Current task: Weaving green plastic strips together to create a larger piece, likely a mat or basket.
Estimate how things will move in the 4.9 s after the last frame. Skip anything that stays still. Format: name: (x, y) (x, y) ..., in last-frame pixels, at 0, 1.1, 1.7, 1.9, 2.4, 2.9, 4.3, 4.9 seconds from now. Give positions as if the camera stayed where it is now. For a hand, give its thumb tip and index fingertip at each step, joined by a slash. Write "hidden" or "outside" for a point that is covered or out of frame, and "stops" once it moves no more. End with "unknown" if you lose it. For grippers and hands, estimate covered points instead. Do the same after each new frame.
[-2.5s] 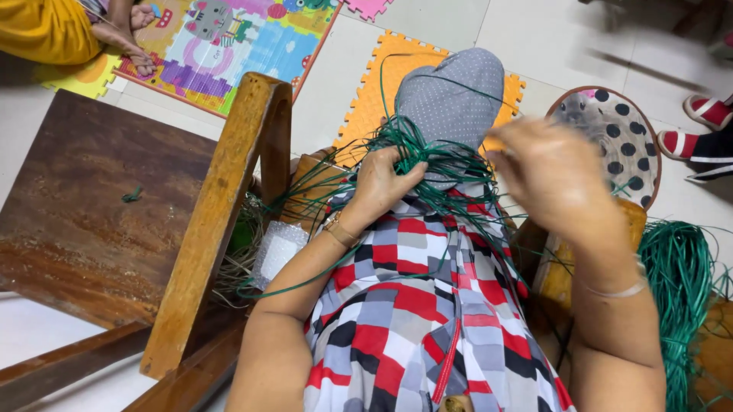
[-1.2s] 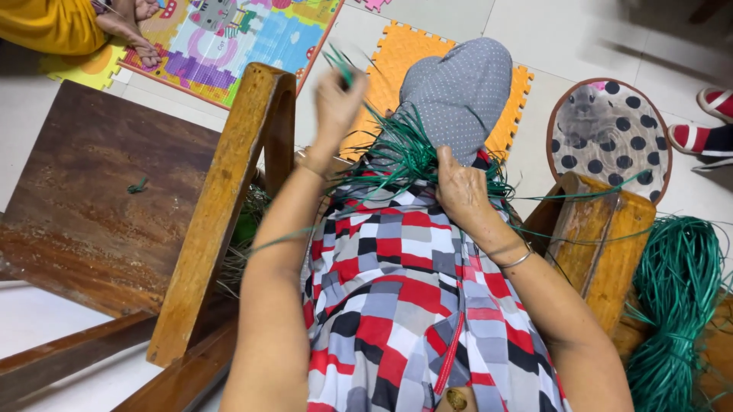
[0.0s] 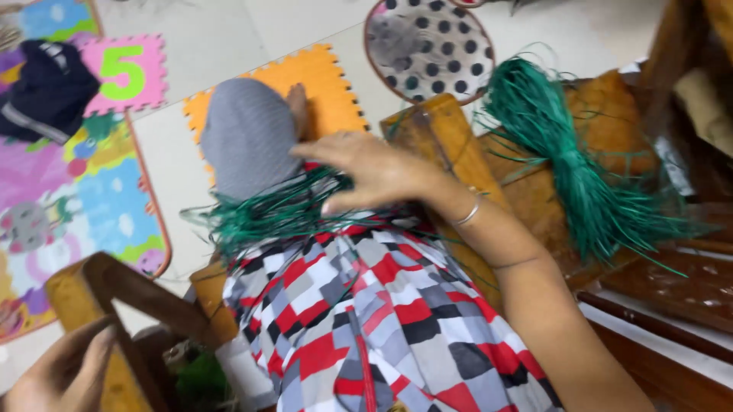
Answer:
large tied bundle of green plastic strips: (561, 154) (543, 84) (466, 114) (458, 115) stops
left hand: (109, 341)/(104, 334) (300, 193)/(303, 180) (292, 181)/(300, 175) (300, 182)/(305, 174) (298, 185)/(302, 177) (222, 158)/(224, 130) (294, 155)/(312, 161) (286, 158)/(295, 153)
right hand: (325, 215)/(295, 151) (566, 86)/(566, 86) (484, 99)/(493, 107) (481, 101)/(486, 106) (475, 103)/(482, 107) (492, 92)/(494, 108) (475, 101)/(483, 110) (481, 100)/(486, 103)

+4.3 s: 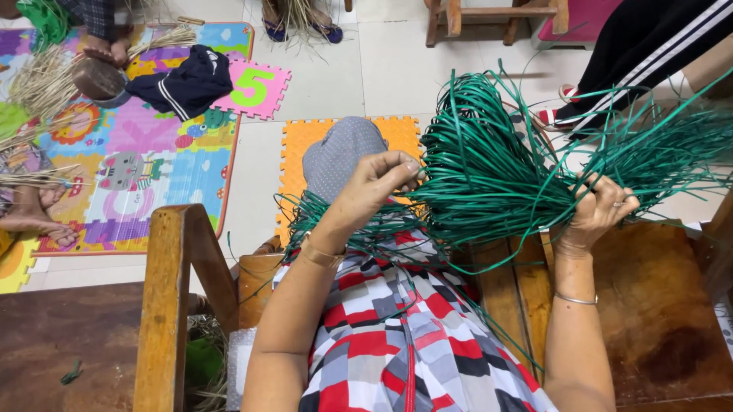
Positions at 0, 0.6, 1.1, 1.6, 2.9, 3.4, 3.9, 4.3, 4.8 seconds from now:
large tied bundle of green plastic strips: (547, 185) (546, 185) (548, 220) (551, 274) stops
single green plastic strip: hidden (433, 174) (126, 235) (321, 139) (332, 161) (356, 125) (376, 199) (365, 197) (464, 190)
left hand: (413, 166)/(424, 175) (407, 166)/(414, 164) outside (369, 223)/(367, 216) (216, 180)/(218, 177) (136, 186)/(118, 179) (363, 202)/(366, 196) (332, 182)/(333, 179) (174, 186)/(174, 183)

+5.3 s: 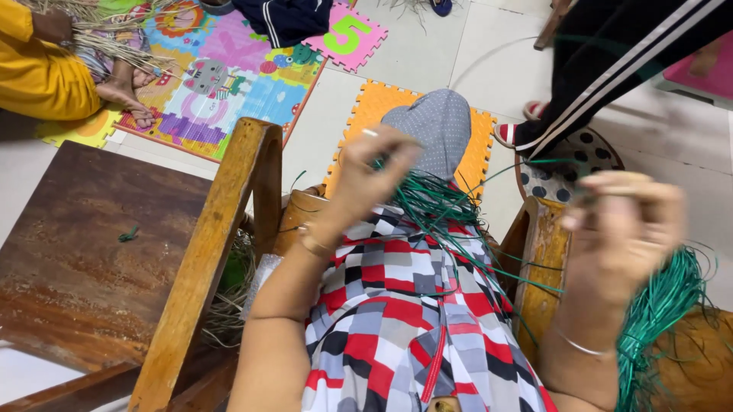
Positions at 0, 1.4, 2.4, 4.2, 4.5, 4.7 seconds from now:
single green plastic strip: (527, 164) (505, 201) (553, 153) (470, 151) (458, 132) (374, 139)
left hand: (409, 148)/(413, 147) (459, 166)/(461, 167) (353, 124)/(352, 121) (309, 99)/(325, 104) (233, 101)/(248, 87) (92, 143)/(98, 109)
right hand: (615, 206)/(617, 196) (555, 256)/(555, 259) unknown

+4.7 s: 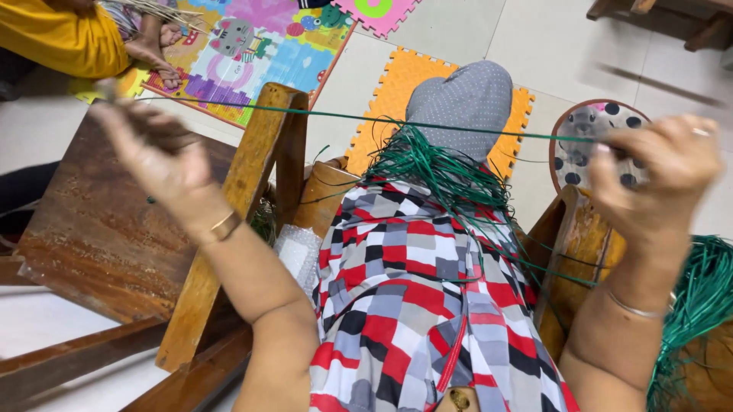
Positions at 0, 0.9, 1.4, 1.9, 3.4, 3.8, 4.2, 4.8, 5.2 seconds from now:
partly woven green strip piece: (429, 169) (411, 164) stops
single green plastic strip: (389, 120) (388, 165) (389, 170) (389, 168) hidden hidden hidden hidden hidden
left hand: (94, 116)/(101, 80) (399, 165)/(397, 162) (401, 167)/(402, 168) (401, 164)/(402, 163) (402, 173)/(403, 173) (406, 176)/(405, 174) (401, 173)/(407, 173) (416, 182)/(408, 178) (412, 175)/(411, 177)
right hand: (604, 140)/(603, 140) (421, 153)/(424, 153) (419, 156)/(422, 160) (416, 157)/(421, 160) (411, 174)/(409, 171) (410, 169)/(411, 165) (417, 179)/(413, 180) (414, 169)/(409, 162) (417, 174)/(410, 156)

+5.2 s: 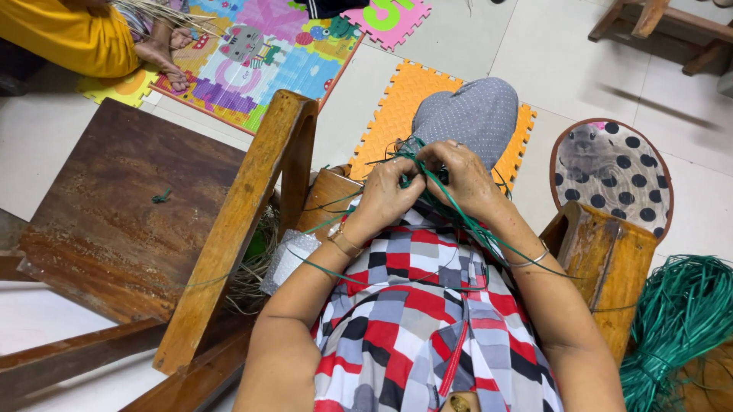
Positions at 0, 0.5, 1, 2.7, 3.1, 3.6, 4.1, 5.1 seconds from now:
large tied bundle of green plastic strips: (672, 335) (672, 335) (672, 335) (672, 335) (672, 335) (672, 335) (672, 335) outside
partly woven green strip piece: (419, 167) (419, 167) (422, 169) (446, 181) (439, 177) (435, 178) (472, 216) (472, 216)
left hand: (422, 179)/(420, 181) (421, 179)/(422, 180) (417, 181)/(421, 182) (426, 168)/(421, 176) (419, 163)/(413, 166) (306, 14)/outside (337, 76)/(317, 38) (499, 136)/(512, 124)
right hand: (426, 178)/(421, 160) (428, 178)/(425, 168) (436, 183)/(432, 179) unknown

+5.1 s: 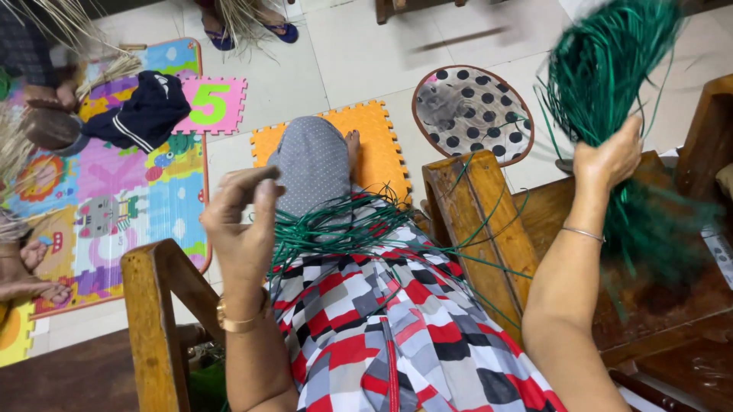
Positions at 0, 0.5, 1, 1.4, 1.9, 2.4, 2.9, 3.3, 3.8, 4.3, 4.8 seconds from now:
large tied bundle of green plastic strips: (613, 132) (499, 118) (455, 133) (448, 139) (437, 150) stops
left hand: (272, 187)/(274, 173) (339, 174)/(344, 160) (313, 173)/(318, 160) (310, 171)/(315, 158) (311, 169)/(316, 154) (315, 166)/(318, 153) (321, 170)/(323, 158) (297, 152)/(304, 134) (317, 163)/(320, 147) (330, 171)/(330, 161) (320, 164)/(320, 144)
right hand: (587, 149)/(615, 128) (505, 121)/(505, 116) (467, 133)/(468, 137) (460, 135)/(462, 143) (449, 142)/(449, 150) (444, 144)/(444, 152) stops

